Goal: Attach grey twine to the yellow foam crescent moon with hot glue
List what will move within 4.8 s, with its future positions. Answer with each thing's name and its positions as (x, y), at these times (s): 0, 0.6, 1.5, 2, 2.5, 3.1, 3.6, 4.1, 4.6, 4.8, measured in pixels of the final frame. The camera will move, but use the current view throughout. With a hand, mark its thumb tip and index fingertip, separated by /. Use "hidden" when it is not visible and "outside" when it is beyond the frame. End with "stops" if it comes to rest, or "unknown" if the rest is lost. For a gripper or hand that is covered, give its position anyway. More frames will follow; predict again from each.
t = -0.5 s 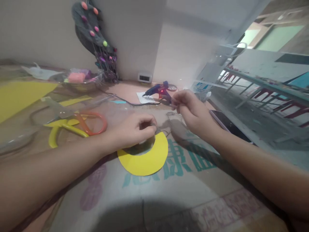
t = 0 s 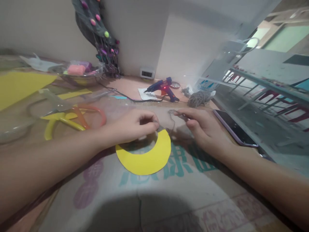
yellow foam crescent moon: (147, 164) (145, 168) (144, 171) (144, 171) stops
small thread snips: (183, 117) (174, 127) (170, 129) stops
right hand: (186, 121)/(174, 117) (177, 129)/(169, 123) (173, 132)/(167, 125) stops

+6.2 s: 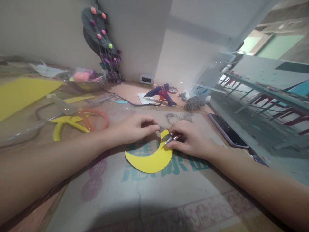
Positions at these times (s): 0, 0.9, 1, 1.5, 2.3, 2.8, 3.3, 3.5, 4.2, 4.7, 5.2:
yellow foam crescent moon: (153, 164) (151, 161) (151, 161) (150, 163) (151, 171) (154, 181) (149, 196) (148, 192) (147, 199) (146, 201) (147, 206)
small thread snips: (172, 137) (177, 140) (177, 140) (177, 141) (191, 142) (206, 145) (216, 121) (195, 135) (184, 137) (184, 136) (182, 138)
grey twine strand: (171, 118) (173, 119) (173, 119) (173, 120) (179, 122) (187, 123) (189, 124) (183, 127) (193, 121) stops
left hand: (160, 128)/(159, 132) (158, 133)/(158, 135) (160, 131)/(158, 135) (162, 130)/(156, 137) (172, 132)/(161, 141) (176, 126)/(161, 138) (175, 124)/(158, 141) (175, 127)/(161, 140) (177, 130)/(163, 144) (177, 131)/(163, 144) (179, 134)/(162, 148)
right hand: (165, 148)/(170, 137) (166, 138)/(169, 140) (166, 138)/(169, 140) (166, 139)/(169, 141) (173, 142)/(179, 148) (182, 141)/(188, 150) (221, 133)/(193, 118) (203, 143)/(184, 124) (191, 146)/(182, 132) (192, 144)/(182, 132) (188, 145)/(183, 135)

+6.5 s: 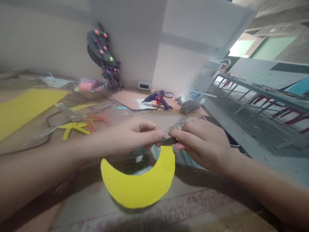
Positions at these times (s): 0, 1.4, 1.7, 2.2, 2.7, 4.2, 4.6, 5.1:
yellow foam crescent moon: (140, 191) (150, 169) (150, 170) (144, 171) (143, 165) (139, 172) (141, 172) (136, 173)
small thread snips: (170, 140) (177, 136) (177, 137) (175, 140) (174, 142) (178, 138) (165, 138) (164, 140)
left hand: (167, 135)/(150, 146) (162, 136)/(153, 145) (159, 137)/(153, 146) (159, 130)/(152, 140) (160, 133)/(153, 143) stops
right hand: (175, 146)/(171, 136) (165, 137)/(168, 145) (165, 137)/(168, 145) (163, 141)/(167, 148) (163, 143)/(167, 150) (171, 145)/(166, 139) (170, 141)/(164, 137) (166, 143)/(163, 139)

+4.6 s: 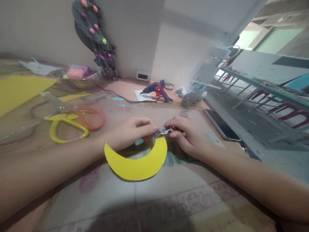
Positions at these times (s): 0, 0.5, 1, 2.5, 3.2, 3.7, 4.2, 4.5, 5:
yellow foam crescent moon: (139, 169) (133, 169) (132, 168) (137, 170) (140, 166) (139, 167) (139, 171) (139, 170) (139, 167)
small thread snips: (166, 131) (164, 134) (164, 134) (163, 132) (172, 145) stops
grey twine strand: (182, 115) (181, 116) (183, 115) (183, 115) (179, 121) stops
right hand: (172, 135)/(164, 131) (167, 137)/(163, 133) (166, 137)/(163, 133) (167, 135)/(164, 131) (163, 143)/(169, 149) stops

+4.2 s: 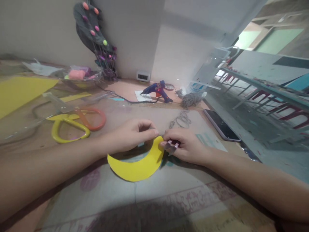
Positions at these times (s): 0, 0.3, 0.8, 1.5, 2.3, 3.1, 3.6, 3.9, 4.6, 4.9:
yellow foam crescent moon: (139, 171) (139, 170) (139, 166) (137, 167) (137, 167) (138, 163) (146, 156) (145, 158) (145, 161) (145, 161)
small thread snips: (172, 146) (172, 146) (172, 146) (169, 150) (169, 151) (172, 145) (174, 128) (168, 129) (165, 129) (165, 129)
grey twine strand: (179, 121) (179, 121) (179, 121) (179, 122) (179, 122) (178, 121) (163, 131) (180, 114) stops
right hand: (162, 145)/(167, 149) (161, 144)/(167, 148) (162, 143)/(168, 148) (161, 145)/(167, 149) (160, 146)/(167, 151) (162, 141)/(167, 146) (173, 134)/(167, 122) (169, 134)/(166, 126) (166, 133)/(165, 127) (166, 133)/(165, 127)

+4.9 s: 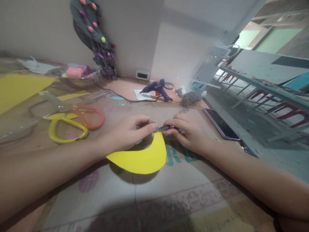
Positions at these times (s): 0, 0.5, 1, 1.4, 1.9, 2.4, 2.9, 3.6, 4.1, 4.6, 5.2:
yellow foam crescent moon: (145, 161) (144, 162) (146, 160) (146, 164) (148, 165) (148, 165) (151, 164) (151, 162) (147, 163) (144, 170) (137, 173)
small thread snips: (165, 128) (165, 129) (167, 127) (172, 137) (172, 138) (172, 139) (175, 134) (175, 133) (174, 133) (176, 129) (164, 131)
grey twine strand: (182, 112) (183, 112) (183, 112) (178, 118) (178, 118) (178, 118) (177, 117) (179, 117) (178, 117) (180, 114) (179, 114)
left hand: (159, 126)/(151, 136) (160, 126)/(152, 136) (160, 126)/(151, 137) (158, 123)/(151, 134) (160, 131)/(158, 132) (160, 128)/(155, 136) (162, 132)/(154, 140) (159, 131)/(155, 137) (159, 125)/(154, 137) (158, 127)/(153, 139) (156, 128)/(148, 140)
right hand: (167, 132)/(165, 126) (167, 132)/(165, 127) (169, 131)/(166, 126) (164, 137)/(168, 137) (164, 137)/(168, 142) (164, 138)/(169, 142) (164, 133)/(169, 139) (165, 133)/(169, 138) (163, 134)/(168, 139) (169, 135)/(167, 133) (165, 134)/(164, 131)

